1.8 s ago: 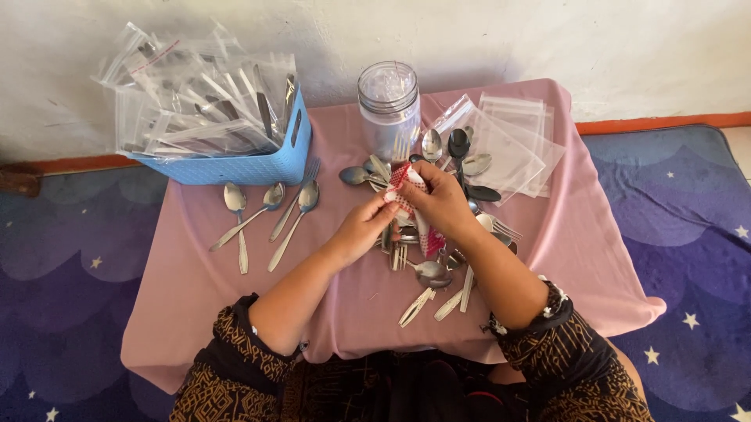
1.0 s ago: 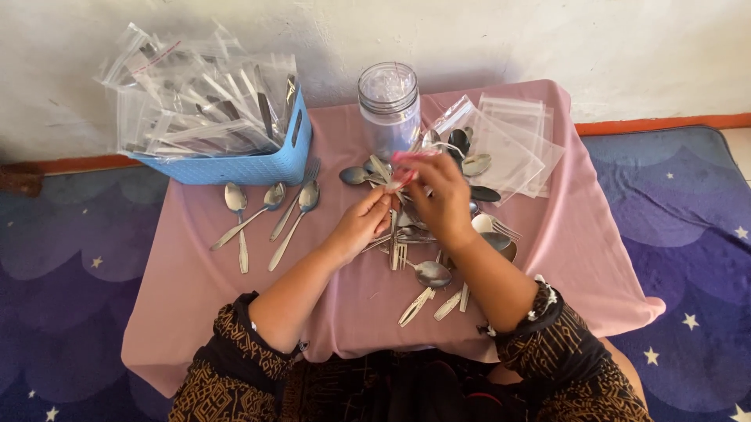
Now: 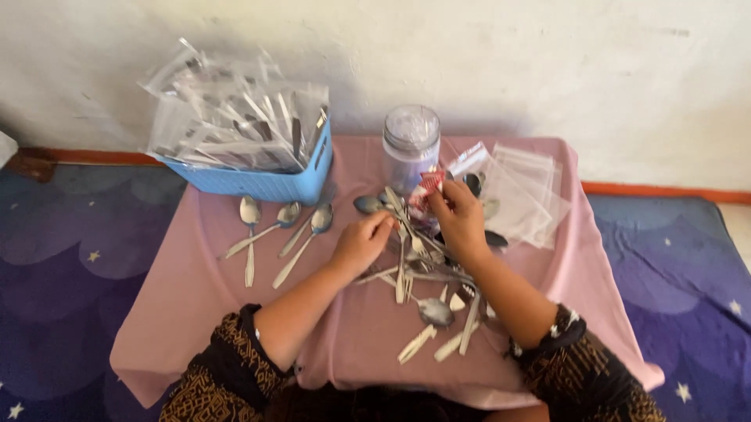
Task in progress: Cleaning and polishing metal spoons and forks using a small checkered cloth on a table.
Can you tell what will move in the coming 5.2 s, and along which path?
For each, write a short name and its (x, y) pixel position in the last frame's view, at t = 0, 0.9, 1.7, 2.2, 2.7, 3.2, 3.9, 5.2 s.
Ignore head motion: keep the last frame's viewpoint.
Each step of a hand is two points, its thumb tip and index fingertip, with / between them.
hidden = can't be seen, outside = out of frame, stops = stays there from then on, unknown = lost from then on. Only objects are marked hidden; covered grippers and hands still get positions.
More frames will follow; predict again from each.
red and white checkered cloth: (427, 192) (425, 206) (442, 196) (441, 197) (416, 219) (398, 236) (407, 235) (418, 212)
metal fork: (397, 218) (406, 229) (410, 229) (396, 211) (388, 217) (395, 223) (396, 218) (407, 232)
left hand: (392, 222)/(396, 224) (405, 236)/(407, 235) (402, 238)/(407, 243) (390, 221)/(399, 224) (383, 212)/(384, 207) (389, 210)/(392, 207) (358, 193)/(361, 195) (402, 232)/(413, 229)
right hand: (432, 193)/(435, 199) (421, 202)/(420, 201) (433, 183)/(430, 185) (457, 172)/(452, 187) (417, 219)/(405, 230) (400, 232)/(404, 238) (410, 233)/(419, 238) (417, 208)/(412, 212)

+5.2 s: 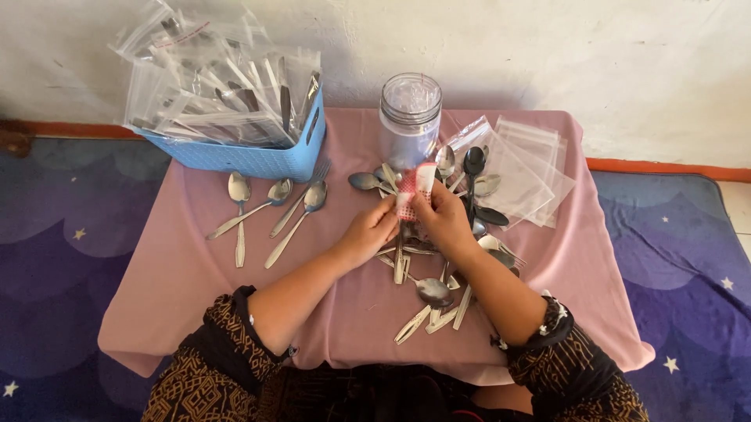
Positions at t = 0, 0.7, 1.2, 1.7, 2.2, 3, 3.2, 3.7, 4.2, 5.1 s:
red and white checkered cloth: (414, 190) (420, 188) (427, 190) (425, 189) (424, 192) (417, 172) (424, 180) (411, 186) stops
left hand: (398, 211)/(409, 208) (398, 212)/(402, 228) (400, 216)/(404, 232) (396, 204)/(395, 230) (394, 201)/(394, 226) (393, 205)/(408, 203) (401, 210)/(416, 214) (403, 213)/(402, 231) stops
right hand: (414, 186)/(408, 190) (405, 188)/(408, 191) (428, 176)/(423, 194) (407, 188)/(419, 178) (403, 196)/(413, 186) (415, 184)/(413, 180) (406, 191)/(422, 164) (418, 181)/(410, 188) (412, 182)/(407, 193) (434, 188)/(422, 198)

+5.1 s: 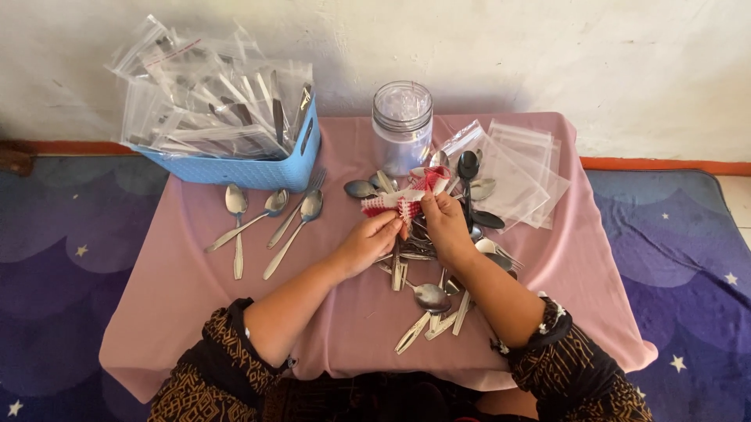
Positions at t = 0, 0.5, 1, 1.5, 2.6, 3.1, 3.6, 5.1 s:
red and white checkered cloth: (406, 198) (403, 196) (409, 196) (416, 191) (418, 187) (432, 184) (415, 194) (424, 193)
right hand: (430, 195)/(417, 205) (397, 198)/(397, 206) (424, 192)/(414, 206) (424, 179)/(416, 185) (426, 182)/(423, 184) (451, 171)/(438, 176) (405, 191)/(407, 202) (419, 182)/(420, 205)

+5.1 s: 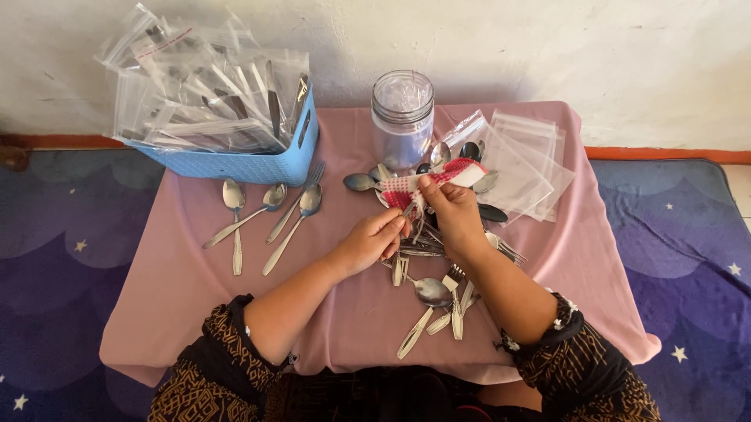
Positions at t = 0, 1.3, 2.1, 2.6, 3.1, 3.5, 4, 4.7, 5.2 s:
red and white checkered cloth: (425, 186) (431, 181) (428, 185) (399, 210) (403, 212) (405, 206) (390, 169) (404, 167) (403, 195)
metal fork: (406, 213) (416, 208) (414, 213) (384, 213) (363, 202) (360, 194) (377, 216) (383, 214) (396, 191)
left hand: (401, 218)/(404, 237) (394, 215)/(399, 234) (399, 205)/(388, 222) (378, 189)/(382, 201) (342, 167)/(360, 176) (360, 180)/(375, 189) (385, 206)/(396, 208) stops
right hand: (420, 175)/(421, 199) (405, 187)/(407, 188) (407, 183)/(406, 218) (388, 219)/(407, 232) (396, 218)/(416, 229) (394, 207)/(411, 222) (402, 206)/(389, 185) (415, 199)/(395, 180) (402, 190)/(403, 213)

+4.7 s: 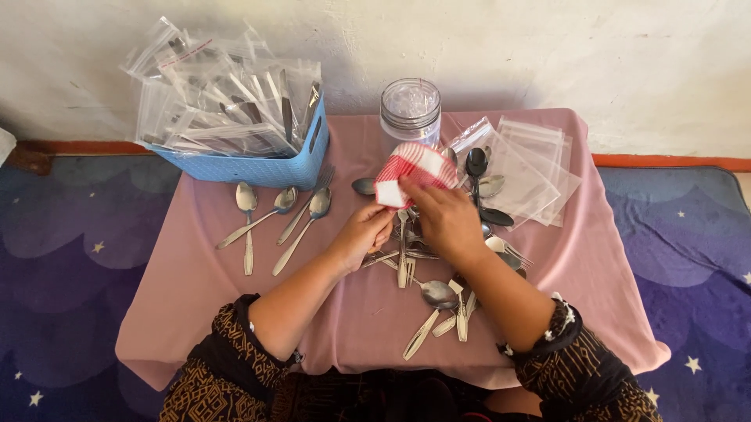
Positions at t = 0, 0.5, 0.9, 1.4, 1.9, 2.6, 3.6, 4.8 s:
red and white checkered cloth: (411, 171) (409, 199) (445, 181) (463, 179) (401, 203) (416, 205) (411, 189) (439, 199)
metal fork: (388, 210) (400, 187) (348, 197) (315, 202) (314, 216) stops
metal fork: (402, 246) (402, 246) (402, 246) (402, 246) (402, 246) (397, 208) (403, 177) (394, 202)
left hand: (392, 209)/(403, 207) (395, 208)/(404, 208) (365, 200)/(367, 202) (312, 211)/(307, 199) (391, 228)/(377, 224) (345, 177)/(343, 177) (422, 230)/(411, 216) (383, 204)/(387, 221)
right hand: (422, 203)/(402, 184) (409, 194)/(409, 216) (456, 159)/(452, 179) (450, 174)/(467, 165) (402, 214)/(401, 209) (419, 220)/(427, 219) (411, 184)/(412, 183) (426, 190)/(433, 182)

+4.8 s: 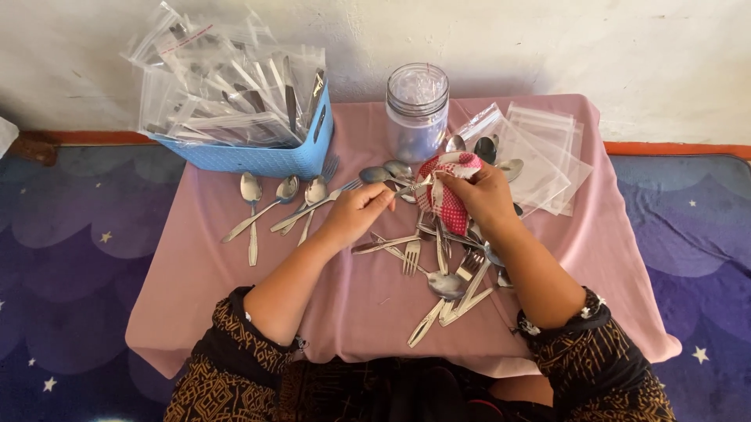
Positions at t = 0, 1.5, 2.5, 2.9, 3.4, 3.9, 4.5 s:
red and white checkered cloth: (446, 188) (438, 176) (411, 219) (407, 236) (408, 233) stops
metal fork: (405, 190) (418, 201) (406, 184) (383, 190) (391, 190) (393, 191) (378, 186)
left hand: (389, 193)/(393, 210) (406, 207)/(410, 219) (372, 185)/(378, 182) (347, 168)/(353, 174) (359, 169)/(362, 176) (364, 172)/(369, 179) (372, 175)/(379, 181)
right hand: (433, 178)/(440, 171) (439, 169)/(441, 163) (414, 194)/(407, 223) (406, 218)/(417, 233) (407, 213)/(421, 233) (406, 212)/(422, 232) (409, 212)/(415, 227)

